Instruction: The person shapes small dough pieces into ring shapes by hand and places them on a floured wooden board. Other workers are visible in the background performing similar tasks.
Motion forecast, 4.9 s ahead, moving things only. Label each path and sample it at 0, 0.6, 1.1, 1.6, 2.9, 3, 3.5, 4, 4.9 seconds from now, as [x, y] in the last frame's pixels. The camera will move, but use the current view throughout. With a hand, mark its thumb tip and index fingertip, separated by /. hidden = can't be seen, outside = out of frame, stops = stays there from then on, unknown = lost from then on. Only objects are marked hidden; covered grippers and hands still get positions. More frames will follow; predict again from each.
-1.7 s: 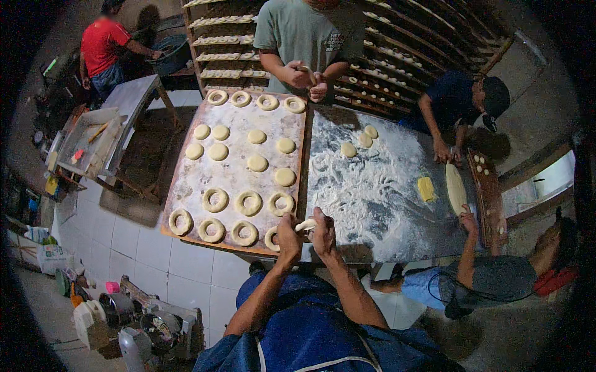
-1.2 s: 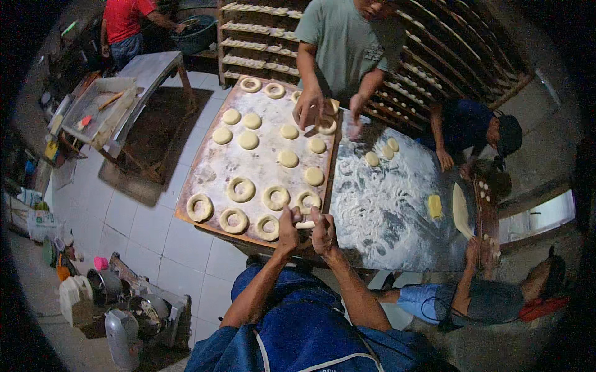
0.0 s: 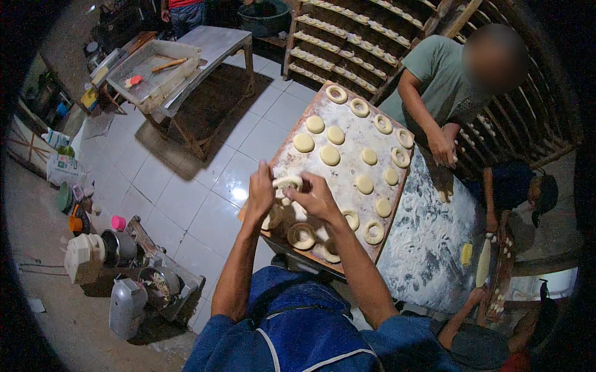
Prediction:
pale dough piece: [383, 207] [383, 207] [385, 207] [406, 224] [406, 250] [405, 253] [375, 234] [379, 234] [397, 246]
pale dough piece: [364, 184] [364, 184] [356, 174] [386, 207] [413, 243] stops
left hand: [266, 165]/[272, 180] [280, 181]/[277, 174] [356, 181]/[353, 175] [383, 210]/[379, 201] [399, 246]/[403, 237] [400, 247]/[405, 239] [375, 225]/[375, 230] [375, 213]/[379, 227] [395, 232]/[393, 228]
right hand: [292, 191]/[294, 187] [385, 210]/[392, 203] [373, 208]/[380, 205] [402, 224]/[404, 218] [399, 248]/[404, 233] [397, 240]/[403, 231] [379, 237]/[371, 230] [374, 227]/[375, 219] [398, 244]/[386, 249]

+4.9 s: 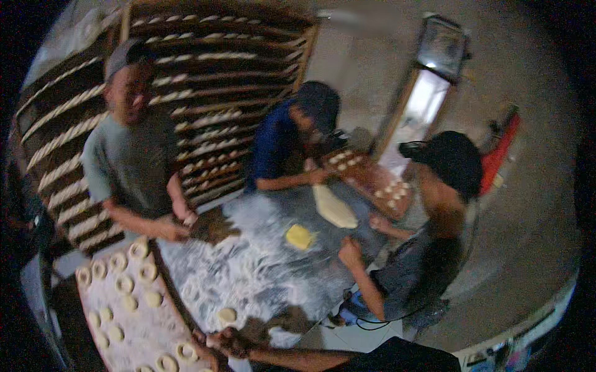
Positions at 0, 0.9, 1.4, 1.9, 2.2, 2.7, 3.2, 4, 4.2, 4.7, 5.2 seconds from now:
pale dough piece: [214, 340] [170, 327] stops
pale dough piece: [227, 315] [224, 322] [221, 326] [207, 353] [216, 356] [221, 337] [227, 334] [208, 350] [184, 352] [145, 342] [146, 343]
left hand: [199, 335]/[198, 331] [160, 327]/[155, 327] [190, 332]/[182, 326] [207, 353]/[209, 346] [213, 359]/[203, 345] [204, 331]/[216, 335] [208, 327]/[217, 332] [196, 339]/[203, 343] [168, 347]/[181, 350] [137, 336]/[132, 336] [108, 335]/[103, 330]
right hand: [210, 340]/[217, 345] [216, 322]/[213, 306] [224, 326]/[228, 316] [213, 355]/[213, 335] [220, 335]/[214, 331] [224, 318]/[223, 330] [226, 321]/[226, 330] [201, 341]/[219, 349] [181, 345]/[190, 349] [175, 348]/[164, 321] [117, 327]/[112, 318]

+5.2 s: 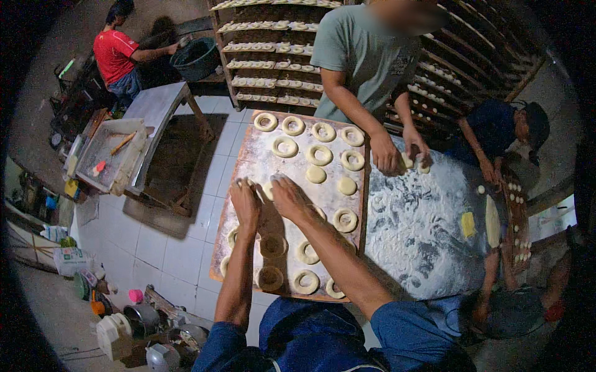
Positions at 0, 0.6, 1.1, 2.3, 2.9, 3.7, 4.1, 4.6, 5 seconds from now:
pale dough piece: [270, 190] [332, 235] [400, 252] [388, 249] [366, 259] [315, 253] [278, 228] [276, 213] [273, 213]
pale dough piece: [243, 185] [292, 204] [384, 243] stops
left hand: [251, 190]/[249, 183] [294, 211]/[289, 203] [393, 255]/[389, 246] [385, 250]/[381, 253] [357, 243]/[358, 251] [308, 242]/[306, 245] [255, 210]/[264, 222] [270, 207]/[266, 206] [337, 230]/[333, 220]
right hand: [275, 189]/[275, 178] [331, 237]/[341, 225] [401, 256]/[409, 250] [397, 244]/[382, 252] [371, 249]/[363, 253] [317, 244]/[320, 251] [290, 224]/[282, 228] [374, 241]/[381, 227] [386, 247]/[388, 239]

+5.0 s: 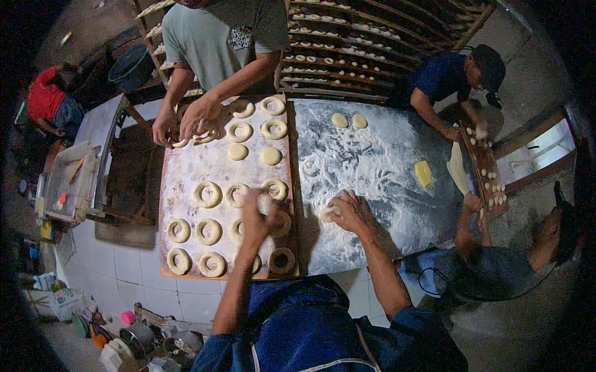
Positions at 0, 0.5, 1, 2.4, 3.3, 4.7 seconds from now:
pale dough piece: [331, 214] [343, 218] [344, 227] [262, 236] [199, 215] [182, 190]
left hand: [270, 202]/[263, 191] [344, 222]/[341, 221] [341, 231]/[334, 211] [243, 220]/[255, 228] [182, 200]/[195, 207] [178, 189]/[174, 176]
right hand: [335, 214]/[336, 204] [345, 223]/[346, 209] [352, 221]/[344, 202] [262, 227]/[266, 231] [203, 199]/[214, 215] [357, 152]/[364, 145]

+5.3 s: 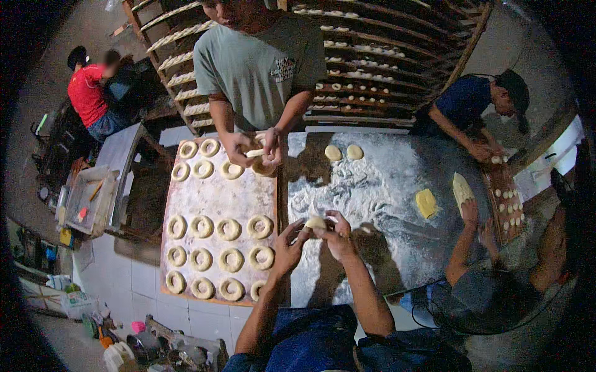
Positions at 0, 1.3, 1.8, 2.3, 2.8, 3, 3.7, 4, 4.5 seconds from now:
pale dough piece: [316, 224] [300, 248] [281, 249] [256, 245] [245, 237] [236, 230] [235, 201] [230, 197] [230, 197]
pale dough piece: [355, 152] [355, 152] [355, 152] [355, 152] [355, 152] [355, 152] [355, 152] [356, 153] [329, 203]
left hand: [305, 231]/[303, 224] [281, 237]/[289, 245] [255, 237]/[265, 242] [232, 228]/[246, 236] [227, 223]/[233, 233] [214, 214]/[223, 223] [227, 197]/[222, 195] [224, 206]/[217, 198] [317, 214]/[315, 210]
right hand: [317, 230]/[324, 213] [301, 236]/[298, 252] [279, 240]/[280, 250] [248, 234]/[248, 243] [233, 226]/[243, 238] [224, 220]/[240, 236] [308, 198]/[320, 186] [357, 158]/[364, 152] [333, 205]/[334, 194]

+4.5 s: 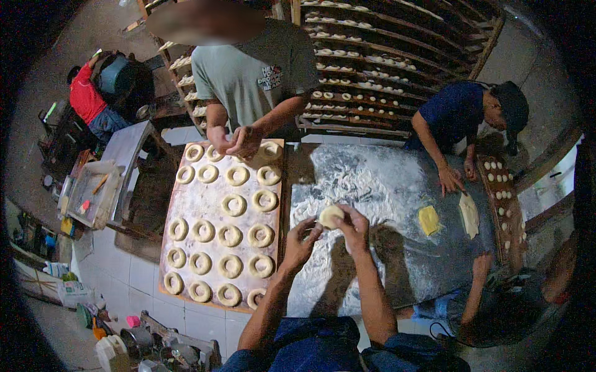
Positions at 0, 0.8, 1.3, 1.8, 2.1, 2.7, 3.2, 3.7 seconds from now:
pale dough piece: [332, 217] [319, 260] [299, 253] [278, 254] [253, 256] [193, 233] [189, 204] [179, 204]
left hand: [319, 228]/[317, 223] [314, 258]/[309, 241] [283, 242]/[289, 246] [272, 240]/[276, 242] [241, 238]/[248, 245] [184, 221]/[195, 229] [175, 198]/[174, 199] [166, 206]/[161, 198]
right hand: [335, 219]/[337, 208] [324, 255]/[317, 234] [308, 236]/[304, 252] [274, 243]/[279, 257] [254, 239]/[255, 239] [188, 220]/[197, 235] [208, 236]/[215, 217] [299, 282]/[300, 267]

